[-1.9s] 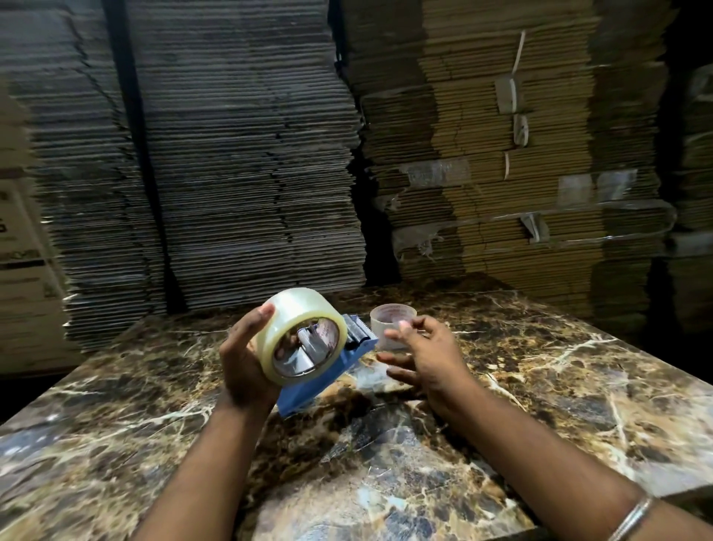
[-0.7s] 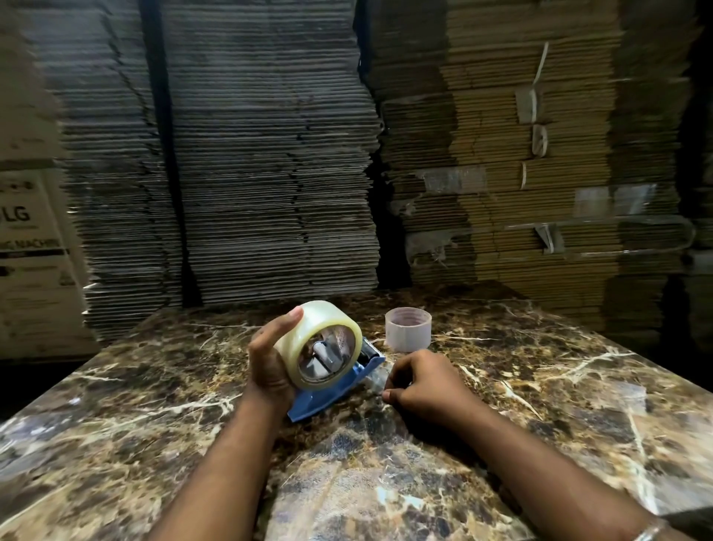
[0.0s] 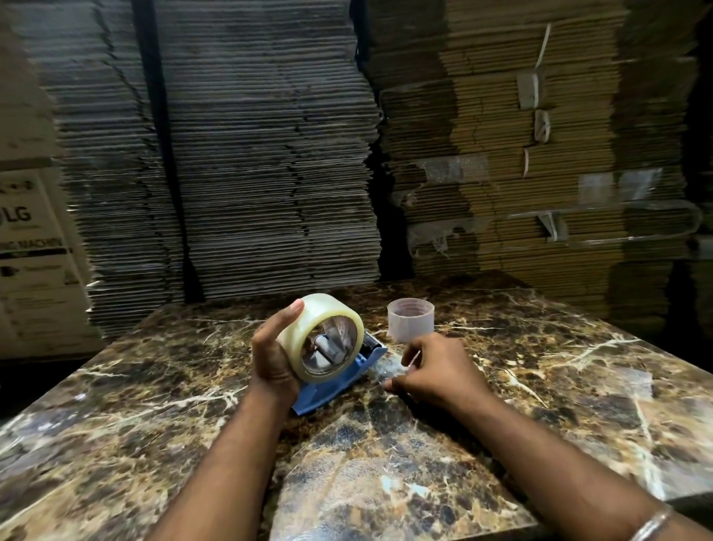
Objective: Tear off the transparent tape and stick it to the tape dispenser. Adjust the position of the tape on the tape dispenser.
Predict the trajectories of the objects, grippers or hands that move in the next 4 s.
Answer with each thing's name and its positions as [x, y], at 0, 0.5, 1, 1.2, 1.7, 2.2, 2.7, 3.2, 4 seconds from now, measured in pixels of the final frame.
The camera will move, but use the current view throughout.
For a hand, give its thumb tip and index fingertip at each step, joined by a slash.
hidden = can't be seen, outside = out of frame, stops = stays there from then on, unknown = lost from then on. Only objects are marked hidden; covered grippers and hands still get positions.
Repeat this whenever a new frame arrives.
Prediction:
roll of transparent tape: [322, 337] [328, 336] [320, 325] [321, 326] [343, 327] [345, 328] [348, 331] [350, 339] [351, 351]
blue tape dispenser: [339, 380] [339, 382] [333, 372] [333, 375] [348, 377] [351, 380] [353, 383] [354, 389] [355, 395]
left hand: [305, 308]/[328, 307] [311, 296]/[326, 308] [295, 288]/[312, 309] [292, 289]/[311, 311] [326, 292]/[343, 314] [339, 311]/[344, 323] [344, 324]/[341, 341] [346, 351]/[337, 356] [344, 395]/[339, 380]
right hand: [380, 386]/[402, 365] [383, 372]/[399, 367] [390, 358]/[394, 360] [346, 330]/[355, 345] [343, 308]/[351, 327] [347, 314]/[342, 319] [347, 331]/[340, 327] [358, 360]/[345, 347] [352, 369]/[348, 363]

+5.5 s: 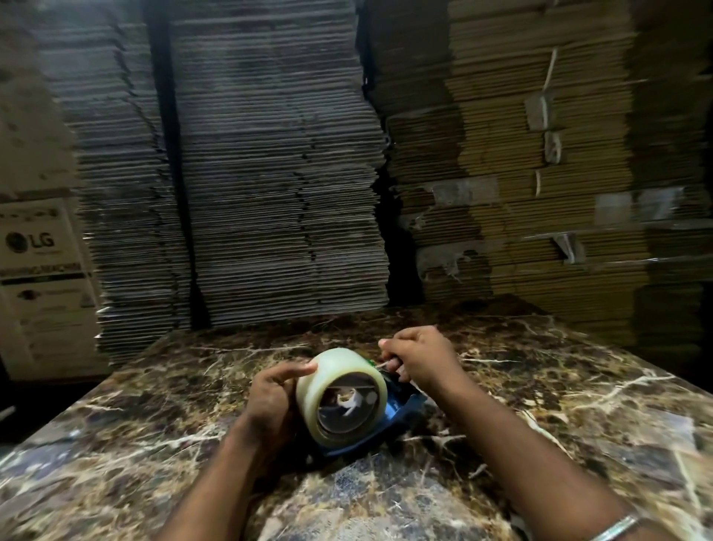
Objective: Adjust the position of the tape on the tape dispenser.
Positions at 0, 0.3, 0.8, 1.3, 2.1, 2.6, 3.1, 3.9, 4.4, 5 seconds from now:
left hand: [318, 372]/[336, 390] [318, 373]/[343, 390] [320, 369]/[350, 382] [322, 374]/[346, 387] [322, 368]/[342, 388] [325, 380]/[345, 386] [326, 377]/[345, 382] [327, 372]/[347, 379] [312, 361]/[339, 374] [320, 356]/[334, 385]
right hand: [381, 339]/[383, 360] [378, 344]/[383, 369] [372, 356]/[394, 377] [373, 369]/[383, 378] [372, 342]/[388, 354] [372, 352]/[387, 356] [372, 354]/[381, 357] [378, 376]/[384, 379] [384, 379]/[388, 383] [396, 383]/[397, 387]

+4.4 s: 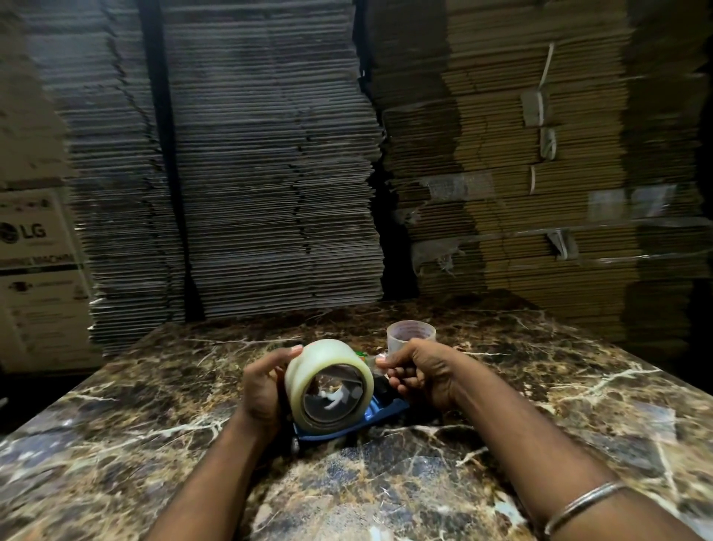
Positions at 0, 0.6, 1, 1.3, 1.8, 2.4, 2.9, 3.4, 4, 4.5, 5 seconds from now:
roll of transparent tape: [329, 386] [324, 388] [318, 386] [317, 386] stops
left hand: [305, 352]/[331, 365] [313, 347]/[326, 375] [299, 349]/[315, 360] [290, 351]/[312, 362] [291, 355]/[309, 359] [299, 347]/[311, 359] [311, 343]/[326, 361] [302, 345]/[321, 368] [300, 349]/[315, 355] [297, 348]/[317, 370] [295, 345]/[320, 361]
right hand: [376, 371]/[379, 374] [388, 375]/[388, 378] [384, 375]/[386, 378] [387, 373]/[386, 376] [388, 376]/[387, 379] [395, 387]/[393, 393] [403, 381]/[397, 386] [396, 393]/[395, 398] [391, 399]/[394, 402] [387, 389]/[400, 389] [397, 401]/[403, 393]

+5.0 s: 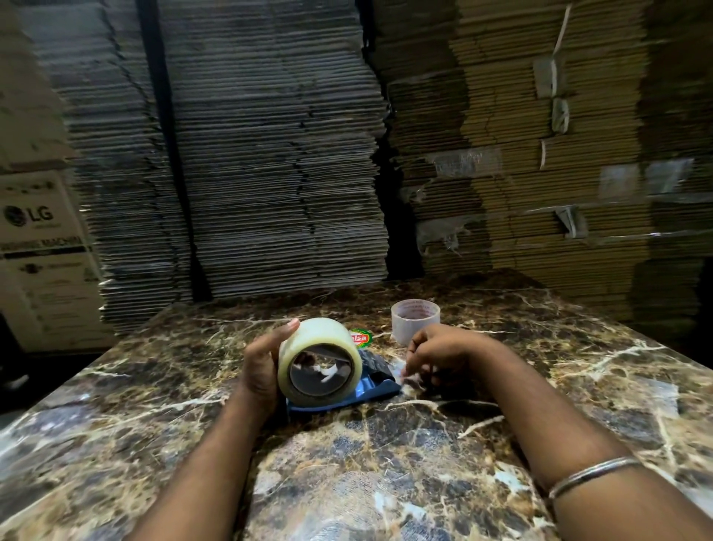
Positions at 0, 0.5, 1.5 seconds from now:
left hand: [301, 322]/[326, 338] [288, 321]/[318, 324] [302, 414]/[307, 362]
right hand: [401, 376]/[408, 369] [406, 374]/[403, 374] [370, 400]/[369, 360]

